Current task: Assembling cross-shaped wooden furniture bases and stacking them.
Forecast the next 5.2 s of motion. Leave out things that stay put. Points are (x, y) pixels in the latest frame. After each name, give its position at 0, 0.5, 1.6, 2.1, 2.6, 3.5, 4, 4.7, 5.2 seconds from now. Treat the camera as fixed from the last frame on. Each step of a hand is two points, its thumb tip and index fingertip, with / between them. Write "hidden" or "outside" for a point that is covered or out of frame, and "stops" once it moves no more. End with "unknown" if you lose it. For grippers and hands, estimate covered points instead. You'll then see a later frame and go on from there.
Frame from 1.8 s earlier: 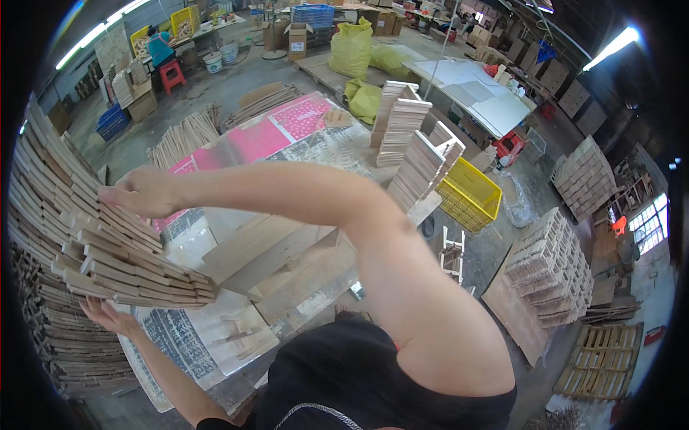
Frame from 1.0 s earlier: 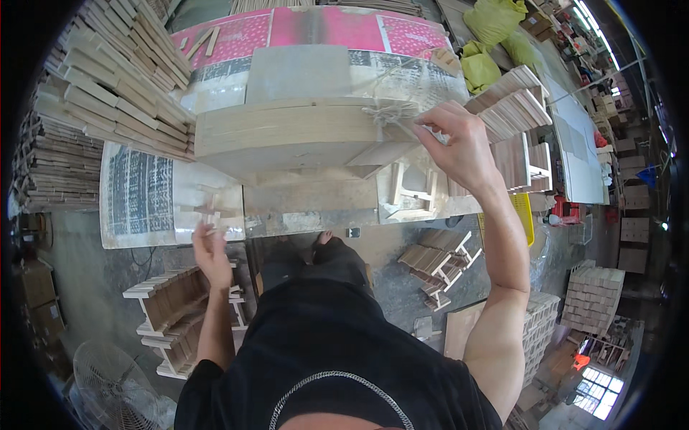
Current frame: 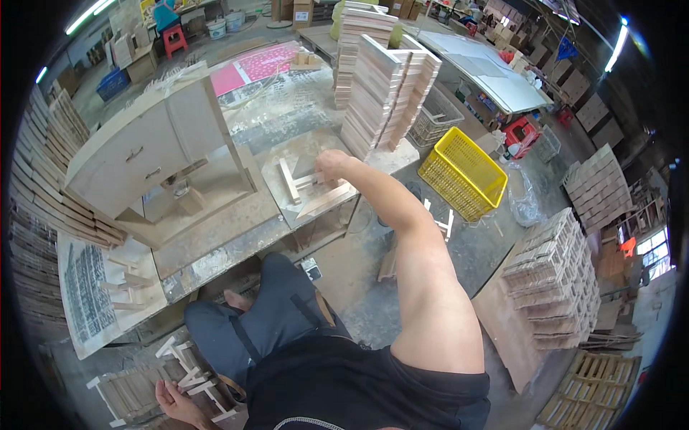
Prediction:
H-shaped wooden piece: (307, 180) (287, 183) (222, 252) (199, 261) (195, 262) (167, 298) (191, 282) (203, 306) (216, 288)
H-shaped wooden piece: (185, 363) (185, 363) (185, 363) (185, 363) (185, 363) (185, 363) (186, 362) (211, 315) (218, 286)
left hand: (165, 385)/(160, 381) (219, 325)/(198, 305) (232, 282)/(214, 267) (211, 292)/(208, 279) (209, 291)/(212, 279) (212, 325)/(189, 311) (194, 362)/(191, 366) (222, 336)/(212, 328) (223, 302)/(231, 300)
right hand: (327, 179)/(325, 175) (288, 212)/(295, 199) (262, 270)/(258, 246) (356, 196)/(351, 196) (302, 235)/(304, 227) (204, 292)/(199, 282) (230, 293)/(217, 274) (238, 305)/(225, 296) (249, 294)/(231, 277)

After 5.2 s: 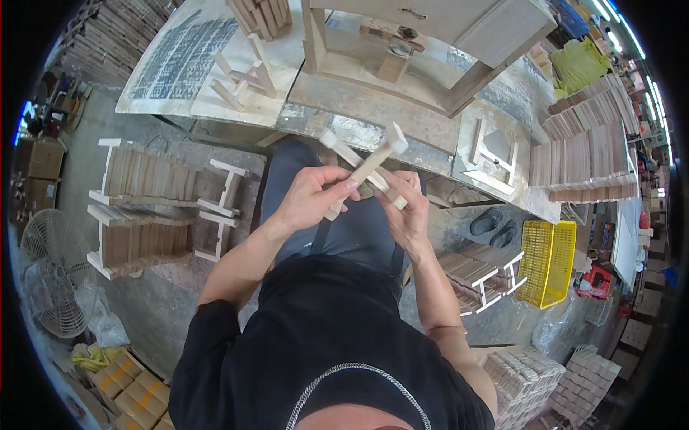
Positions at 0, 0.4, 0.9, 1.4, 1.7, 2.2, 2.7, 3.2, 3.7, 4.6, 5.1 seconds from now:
H-shaped wooden piece: (358, 164) (394, 158) (404, 156) (434, 156) (454, 188) (406, 117) (362, 118) (378, 116) (368, 120) (404, 58) (409, 60)
H-shaped wooden piece: (368, 167) (355, 156) (354, 149) (361, 137) (369, 151) (390, 129) (365, 133) (373, 133) (366, 133) (399, 66) (397, 55)
left hand: (356, 184)/(359, 187) (336, 170)/(341, 172) (336, 157)/(343, 150) (334, 141)/(341, 144) (346, 126)/(356, 140) (363, 142)/(372, 142) (354, 144)/(364, 152) (354, 155)/(358, 167) (351, 150)/(359, 156) (384, 94)/(375, 89) (391, 60)/(378, 59)
right hand: (379, 196)/(383, 170) (366, 187)/(367, 163) (363, 180)/(365, 156) (373, 173)/(376, 152) (382, 176)/(381, 157) (388, 171)/(391, 145) (377, 172)/(382, 145) (385, 172)/(387, 145) (376, 173)/(380, 146) (410, 97)/(419, 84) (417, 72)/(435, 79)

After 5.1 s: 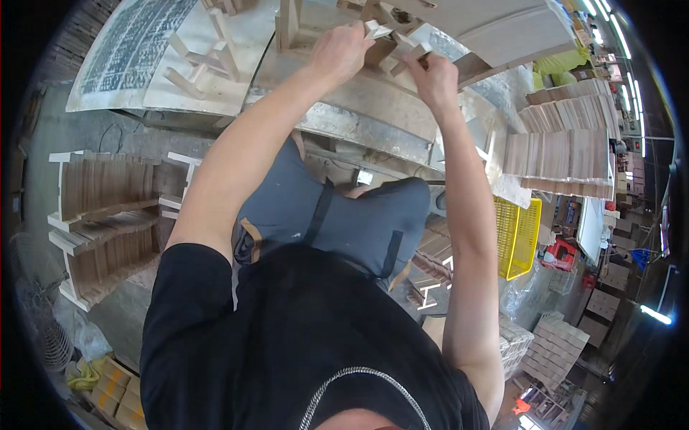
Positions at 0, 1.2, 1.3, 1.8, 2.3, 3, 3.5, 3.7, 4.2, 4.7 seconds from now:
H-shaped wooden piece: (401, 47) (280, 105) (201, 107) (194, 66) (219, 49) (219, 43) stops
H-shaped wooden piece: (385, 39) (296, 106) (209, 108) (194, 66) (219, 49) (219, 43) stops
H-shaped wooden piece: (472, 148) (472, 148) (472, 148) (472, 148) (472, 148) (458, 143) (527, 169) (448, 170) (445, 189) (411, 170)
H-shaped wooden piece: hidden hidden hidden hidden hidden (189, 232) (184, 223) (174, 246) (188, 203) (227, 199)
left hand: (373, 41)/(357, 38) (269, 76)/(276, 88) (200, 82)/(215, 93) (220, 99)/(187, 78) (213, 86)/(201, 90) (169, 152)/(154, 146) (186, 215)/(181, 216) (173, 219)/(168, 218) (182, 188)/(175, 186) (162, 178)/(155, 173)
right hand: (401, 56)/(418, 63) (386, 126)/(375, 99) (317, 109)/(306, 81) (242, 50)/(250, 47) (237, 77)/(251, 64) (474, 158)/(473, 150) (521, 186)/(515, 185) (453, 195)/(451, 194) (451, 222)/(446, 225) (409, 199)/(408, 203)

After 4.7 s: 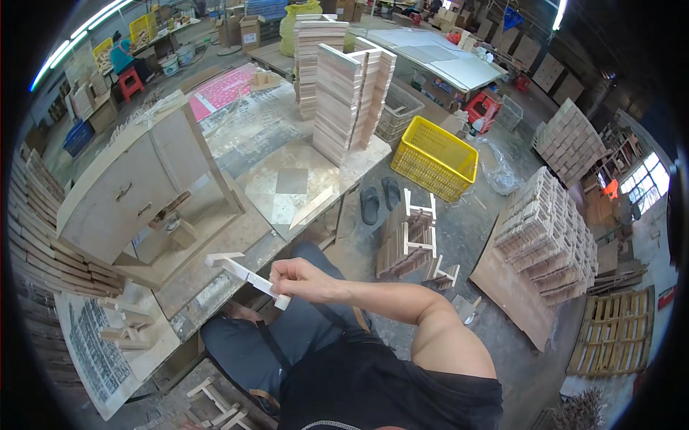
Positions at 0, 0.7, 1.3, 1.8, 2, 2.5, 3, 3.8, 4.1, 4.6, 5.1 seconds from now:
H-shaped wooden piece: (250, 277) (275, 278) (241, 293) (234, 309) (234, 309) (230, 312) (226, 311) (215, 304) (212, 269) (169, 236) (171, 228)
H-shaped wooden piece: (232, 390) (242, 307) (229, 305) (250, 308) (243, 307) (235, 310) (234, 307) (219, 306) (215, 267) (169, 238) (169, 231)
left hand: (194, 413)/(189, 414) (242, 338)/(236, 329) (235, 334)/(232, 321) (257, 329)/(256, 322) (247, 323)/(251, 317) (240, 321)/(240, 308) (238, 314)/(240, 307) (213, 306)/(221, 302) (236, 305)/(223, 306) (179, 252)/(175, 258) (174, 245)/(168, 250)
right hand: (272, 289)/(278, 290) (295, 292)/(296, 289) (281, 287)/(274, 286) (283, 306)/(271, 301) (279, 307)/(272, 303) (264, 312)/(263, 309) (251, 310)/(258, 312) (252, 316)/(242, 300) (248, 272)/(251, 267) (194, 231)/(204, 225) (192, 227)/(202, 218)

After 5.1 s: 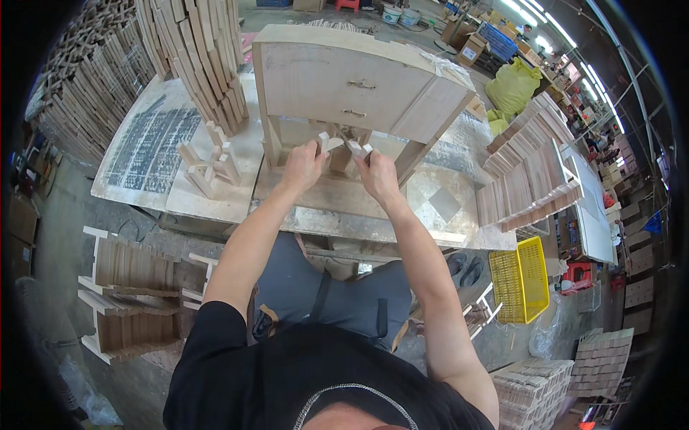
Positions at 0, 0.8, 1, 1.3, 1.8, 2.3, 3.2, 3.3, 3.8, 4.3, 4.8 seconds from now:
H-shaped wooden piece: (347, 144) (262, 205) (220, 204) (209, 197) (206, 139) (211, 156) stops
H-shaped wooden piece: (340, 144) (268, 204) (226, 203) (212, 197) (206, 139) (211, 156) stops
H-shaped wooden piece: (234, 309) (234, 309) (234, 309) (234, 309) (234, 309) (234, 309) (234, 309) (234, 309) (199, 325) (203, 335) (197, 285)
left hand: (326, 154)/(316, 152) (244, 201)/(250, 204) (200, 206)/(208, 211) (180, 200)/(192, 205) (215, 180)/(204, 185) (215, 183)/(204, 183) (224, 211)/(205, 205) (231, 250)/(222, 242) (214, 331)/(208, 332) (218, 332)/(215, 331) (216, 284)/(209, 281)
right hand: (355, 159)/(367, 161) (334, 221)/(313, 210) (298, 214)/(272, 205) (281, 198)/(250, 190) (230, 119)/(235, 111) (234, 138)/(241, 135) (272, 175)/(267, 186) (275, 202)/(258, 226) (260, 259)/(269, 265) (244, 267)/(248, 269) (218, 256)/(226, 255)

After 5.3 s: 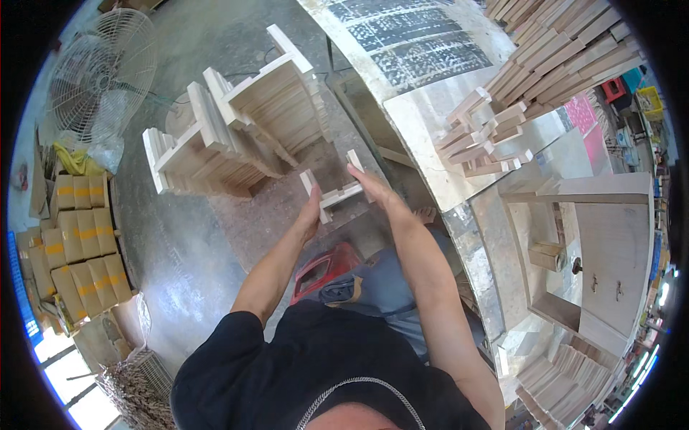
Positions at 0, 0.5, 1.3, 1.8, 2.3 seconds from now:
H-shaped wooden piece: (338, 193) (343, 212) (225, 30) (237, 44) (245, 48)
small stack of H-shaped wooden pieces: (340, 201) (346, 227) (238, 54) (247, 65) (257, 70)
left hand: (314, 183)/(327, 193) (309, 200)/(329, 207) (172, 41)/(222, 62) (181, 50)/(223, 74) (184, 48)/(210, 72)
right hand: (346, 167)/(356, 171) (379, 185)/(373, 189) outside outside/(297, 8) outside/(310, 12)

